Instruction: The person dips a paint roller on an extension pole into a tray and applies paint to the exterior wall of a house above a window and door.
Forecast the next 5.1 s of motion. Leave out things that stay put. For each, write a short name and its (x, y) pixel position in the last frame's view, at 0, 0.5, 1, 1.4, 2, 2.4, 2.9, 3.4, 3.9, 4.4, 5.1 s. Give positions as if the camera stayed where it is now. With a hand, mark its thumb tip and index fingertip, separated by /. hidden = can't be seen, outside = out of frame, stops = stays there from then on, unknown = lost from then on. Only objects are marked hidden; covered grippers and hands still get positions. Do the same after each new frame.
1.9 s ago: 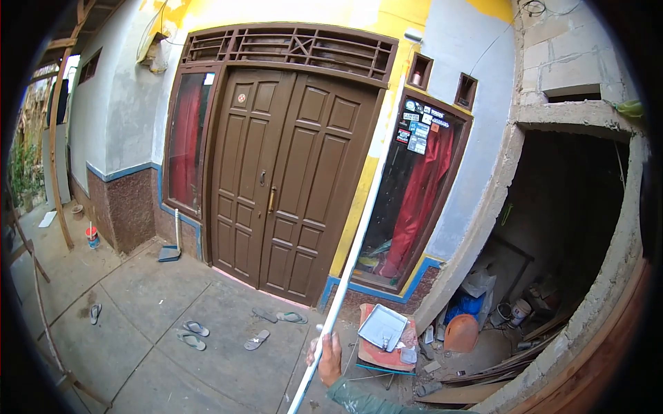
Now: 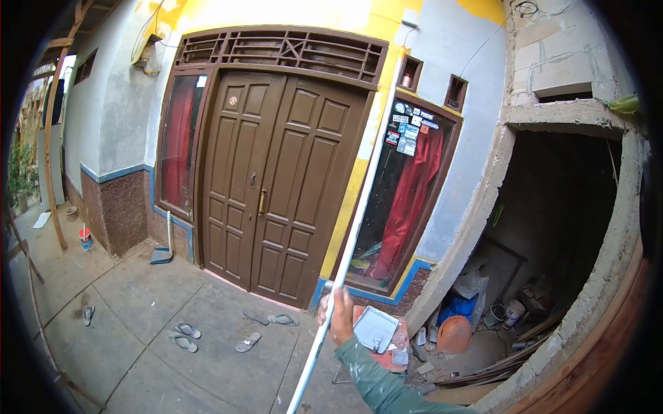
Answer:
paint roller on white extension pole: hidden (360, 224) (366, 217) (370, 213) (371, 206) (371, 204) (369, 203) (379, 175) (376, 198) stops

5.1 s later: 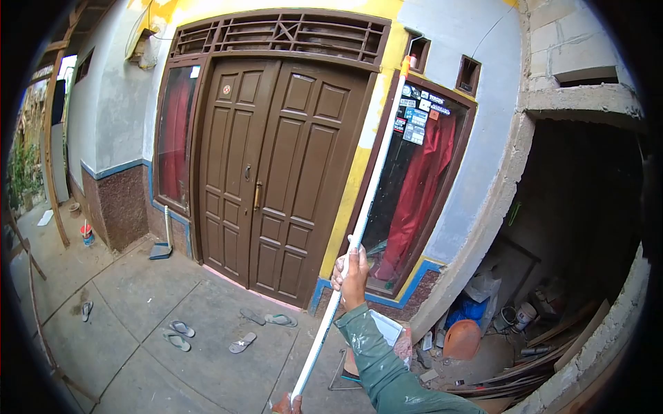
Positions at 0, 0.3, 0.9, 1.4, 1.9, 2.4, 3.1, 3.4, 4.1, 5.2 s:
paint roller on white extension pole: (369, 197) (379, 166) (361, 197) (360, 198) (360, 189) (363, 176) (355, 197) (356, 197) (357, 188) (358, 170)
left hand: (297, 398)/(291, 399) (308, 374)/(303, 377) (292, 395)/(289, 395) (300, 400)/(291, 394) (295, 389)/(290, 393) (288, 380)/(284, 381) (287, 393)/(285, 400) (286, 393)/(285, 400) (289, 386)/(289, 389) (291, 364)/(286, 370)
right hand: (355, 249)/(349, 240) (370, 202)/(364, 194) (349, 247)/(343, 238) (346, 249)/(341, 240) (346, 237)/(342, 229) (349, 220)/(343, 212) (339, 248)/(335, 240) (340, 249)/(337, 240) (341, 239)/(337, 232) (349, 228)/(341, 220)

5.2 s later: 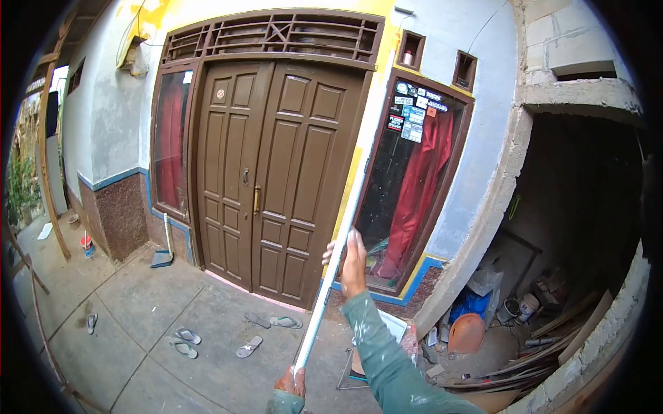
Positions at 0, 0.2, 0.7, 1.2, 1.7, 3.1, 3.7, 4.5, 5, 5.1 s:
paint roller on white extension pole: (359, 176) (351, 186) (344, 255) (342, 334) outside outside hidden hidden outside outside
left hand: (300, 371)/(296, 377) (298, 362)/(296, 366) (309, 371)/(312, 376) outside outside outside outside outside outside outside
right hand: (352, 236)/(344, 227) (330, 339)/(321, 334) outside outside unknown

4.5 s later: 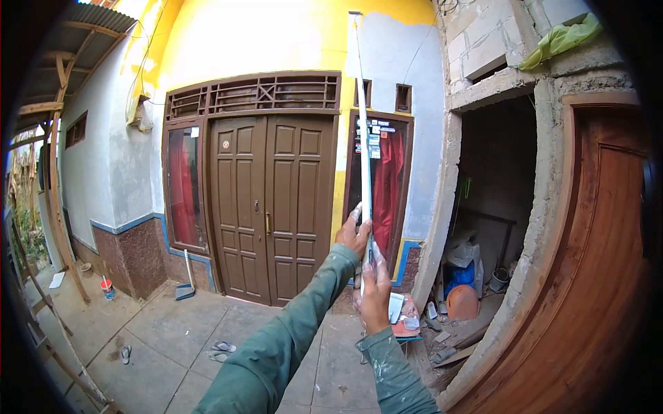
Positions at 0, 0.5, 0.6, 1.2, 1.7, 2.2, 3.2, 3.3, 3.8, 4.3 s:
paint roller on white extension pole: (366, 155) (364, 190) (366, 197) (364, 225) (362, 240) (354, 248) (342, 222) (342, 213) (346, 186) (358, 162)
left hand: (370, 221)/(361, 206) (366, 285)/(357, 267) (366, 295)/(357, 276) (364, 325)/(356, 312) (363, 337)/(355, 324) (356, 360)/(348, 347) (335, 326)/(331, 315) (334, 323)/(330, 315) (334, 303)/(329, 285) (325, 295)/(322, 280)
right hand: (368, 265)/(373, 246) (365, 328)/(369, 312) (365, 337)/(370, 322) (362, 391)/(362, 381) outside outside (324, 384)/(329, 377) (328, 373)/(329, 370) (338, 322)/(332, 328) (360, 265)/(354, 275)

